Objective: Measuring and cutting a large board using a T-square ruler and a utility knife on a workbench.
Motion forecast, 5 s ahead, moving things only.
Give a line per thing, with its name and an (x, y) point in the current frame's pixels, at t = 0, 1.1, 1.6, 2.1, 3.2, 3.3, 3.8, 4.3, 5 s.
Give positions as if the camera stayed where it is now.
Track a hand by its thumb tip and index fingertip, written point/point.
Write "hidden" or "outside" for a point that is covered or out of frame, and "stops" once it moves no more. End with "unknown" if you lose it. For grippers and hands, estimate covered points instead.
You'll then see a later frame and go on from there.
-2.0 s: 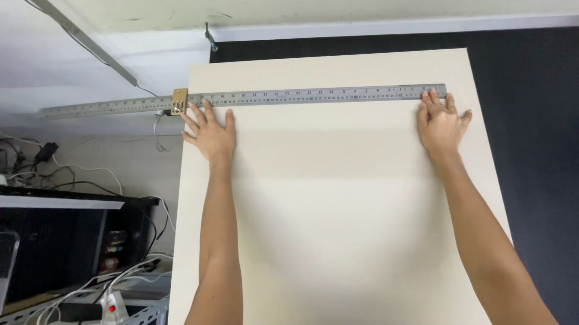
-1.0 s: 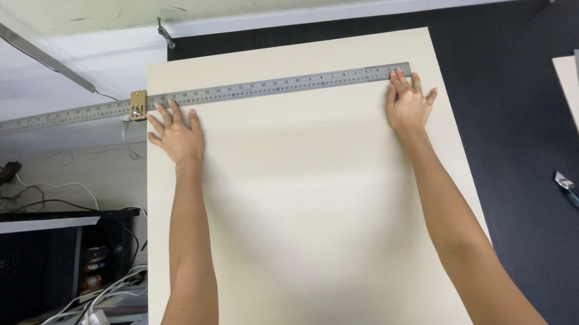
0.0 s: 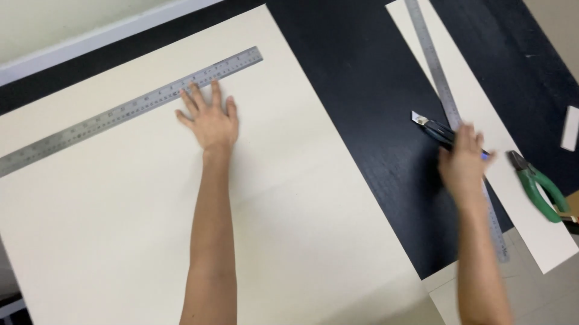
long steel ruler with brass stop: (68, 137) (68, 137) (68, 137) (60, 154) (105, 226) (105, 224) (99, 227) (101, 224) (105, 219)
blue and black utility knife: (447, 135) (262, 60) (261, 22) (248, 65) (273, 127) (280, 132) (291, 130) (286, 131) (293, 131)
left hand: (231, 100)/(216, 82) (231, 98)/(215, 80) (237, 100)/(219, 80) outside (14, 277)/(16, 273) (10, 274)/(18, 266) outside/(13, 274) outside/(4, 277) outside/(8, 268)
right hand: (441, 151)/(462, 126) (280, 73)/(265, 52) (276, 54)/(284, 47) (267, 77)/(272, 65) (280, 142)/(289, 132) (281, 141)/(289, 135) (286, 138)/(291, 135) (285, 137)/(289, 135) (289, 137)/(293, 136)

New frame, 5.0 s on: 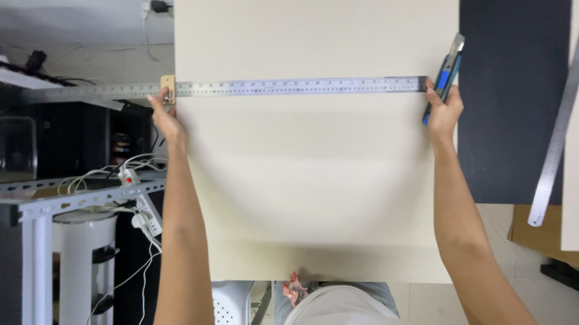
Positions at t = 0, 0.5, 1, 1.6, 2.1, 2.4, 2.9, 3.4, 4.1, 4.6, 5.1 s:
long steel ruler with brass stop: (226, 88) (220, 91) (219, 89) (219, 89) (219, 89) (221, 93) (226, 122) (226, 184) (228, 180) (240, 156) (238, 147)
blue and black utility knife: (444, 79) (442, 81) (438, 103) (434, 95) (436, 67) (413, 88) (422, 127) (433, 185) (491, 217) (513, 216) (508, 198)
large cream board: (315, 90) (315, 90) (315, 90) (315, 90) (315, 90) (315, 90) (315, 90) (315, 90) (321, 101) (344, 93) (341, 125)
left hand: (148, 94)/(166, 86) (273, 92)/(267, 76) (372, 104)/(374, 84) (371, 102)/(373, 85) (365, 108)/(368, 87) (209, 89)/(186, 95) (178, 117)/(166, 127) (177, 183)/(177, 188) (177, 186)/(177, 191) (187, 162)/(187, 162) (187, 154)/(186, 159)
right hand: (427, 86)/(431, 87) (427, 88)/(431, 90) (431, 118)/(437, 115) (434, 115)/(437, 92) (430, 93)/(441, 87) (411, 106)/(419, 97) (418, 142)/(425, 133) (429, 197)/(437, 191) (470, 221)/(479, 223) (495, 217)/(504, 213) (487, 200)/(505, 199)

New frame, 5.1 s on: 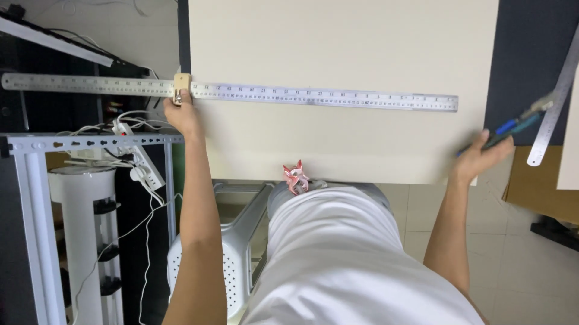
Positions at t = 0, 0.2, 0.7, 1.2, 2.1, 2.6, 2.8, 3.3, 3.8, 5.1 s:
long steel ruler with brass stop: (235, 92) (239, 99) (240, 119) (240, 130) (232, 123) (230, 123) (230, 122) (235, 123) (238, 125) (231, 132)
blue and black utility knife: (508, 127) (455, 88) (441, 106) (444, 124) (433, 113) (432, 109) (433, 110) (443, 114) (445, 117) (439, 133)
large cream board: (342, 50) (340, 70) stops
left hand: (182, 92)/(182, 98) (189, 97)/(188, 108) (194, 123)/(189, 132) (191, 133)/(187, 140) (181, 131)/(178, 133) (181, 129)/(178, 128) (182, 130)/(179, 130) (188, 134)/(181, 135) (190, 136)/(181, 138) (185, 140)/(174, 145)
right hand: (488, 132)/(505, 130) (443, 105)/(452, 96) (433, 124)/(442, 115) (433, 141)/(441, 127) (423, 129)/(428, 116) (424, 124)/(428, 111) (424, 127)/(430, 112) (431, 130)/(438, 116) (436, 132)/(444, 120) (428, 146)/(436, 134)

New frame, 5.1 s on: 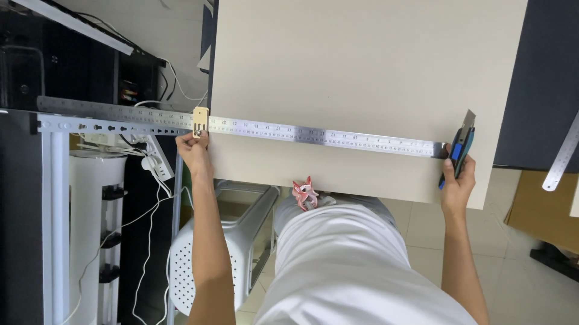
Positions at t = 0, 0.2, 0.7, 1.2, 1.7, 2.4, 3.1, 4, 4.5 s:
long steel ruler with brass stop: (252, 129) (253, 127) (251, 127) (250, 126) (248, 127) (244, 125) (248, 116) (251, 117) (256, 117)
blue and black utility knife: (460, 148) (459, 142) (456, 141) (453, 145) (451, 152) (451, 146) (453, 141) (460, 141) (490, 157)
large cream board: (362, 68) (362, 68) (362, 68) (362, 68) (362, 68) (362, 68) (362, 68) (362, 68) (360, 85)
left hand: (204, 133)/(194, 137) (205, 132)/(195, 137) (205, 131)/(196, 133) (205, 129)/(197, 133) (203, 131)/(195, 131) (202, 129)/(193, 130) (202, 119)/(196, 121) (206, 120)/(200, 121) (210, 115)/(199, 118)
right hand: (448, 160)/(456, 148) (447, 155)/(455, 144) (446, 156)/(455, 144) (443, 158)/(454, 147) (440, 165)/(449, 152) (441, 161)/(450, 148) (442, 154)/(451, 142) (449, 154)/(457, 142) (467, 164)/(485, 161)

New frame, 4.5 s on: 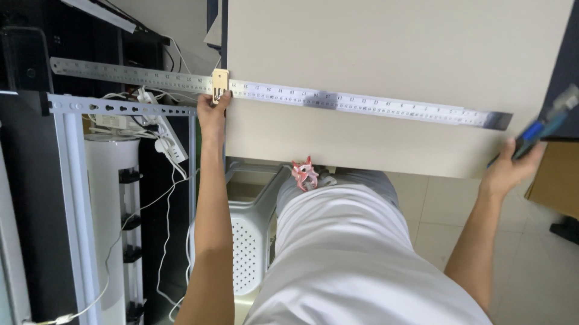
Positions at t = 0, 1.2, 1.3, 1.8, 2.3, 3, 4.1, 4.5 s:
long steel ruler with brass stop: (277, 94) (359, 137) (372, 144) (366, 190) (376, 183) (391, 206) (397, 201) (398, 200)
blue and black utility knife: (537, 129) outside outside outside outside (558, 14) (578, 18) (574, 17)
large cream board: (389, 54) (474, 41) (484, 48) (453, 62) (414, 70) (422, 79) (424, 94) (428, 90)
left hand: (229, 94)/(218, 97) (311, 134)/(301, 130) (322, 142)/(310, 137) (326, 208)/(320, 210) (310, 194)/(304, 199) (347, 226)/(337, 227) (344, 229)/(338, 230) (342, 225)/(338, 228)
right hand: (510, 137)/(531, 133) outside outside outside outside (549, 42)/(568, 20) (555, 45)/outside (552, 45)/outside

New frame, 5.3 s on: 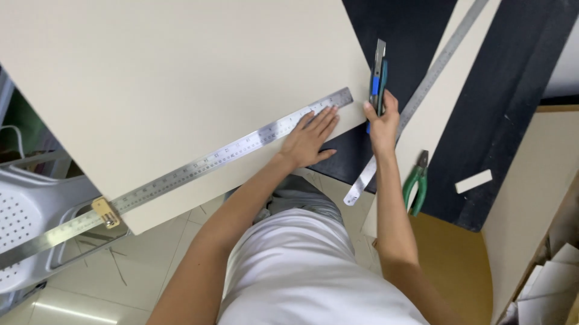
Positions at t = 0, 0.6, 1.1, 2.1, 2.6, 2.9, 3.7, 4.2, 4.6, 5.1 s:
long steel ruler with brass stop: (165, 184) (165, 184) (165, 184) (116, 205) (199, 130) (314, 155) (443, 169) (454, 161) stops
blue and black utility knife: (377, 83) (365, 110) (386, 108) (350, 96) (187, 244) (249, 251) (430, 229) (386, 204) (364, 175) (290, 65)
large cream board: (172, 77) (172, 77) (172, 77) (172, 77) (172, 77) (172, 77) (172, 77) (172, 77) (172, 77) (135, 48)
shorter plain steel ruler: (425, 86) (425, 86) (425, 86) (425, 86) (425, 86) (425, 86) (417, 75) (384, 140) (359, 94) outside
left hand: (339, 152)/(340, 118) (337, 151)/(339, 117) (337, 153)/(340, 118) (48, 226)/(22, 254) (191, 147)/(186, 141) (334, 149)/(329, 141) (360, 180)/(359, 178) (350, 255)/(344, 254) (138, 140)/(99, 131) (70, 186)/(74, 190)
right hand: (364, 104)/(376, 91) (372, 130)/(368, 107) (390, 120)/(388, 99) (331, 108)/(339, 103) (160, 261)/(169, 263) (222, 248)/(230, 252) (411, 238)/(422, 238) (360, 223)/(378, 218) (340, 198)/(360, 189) (280, 98)/(291, 81)

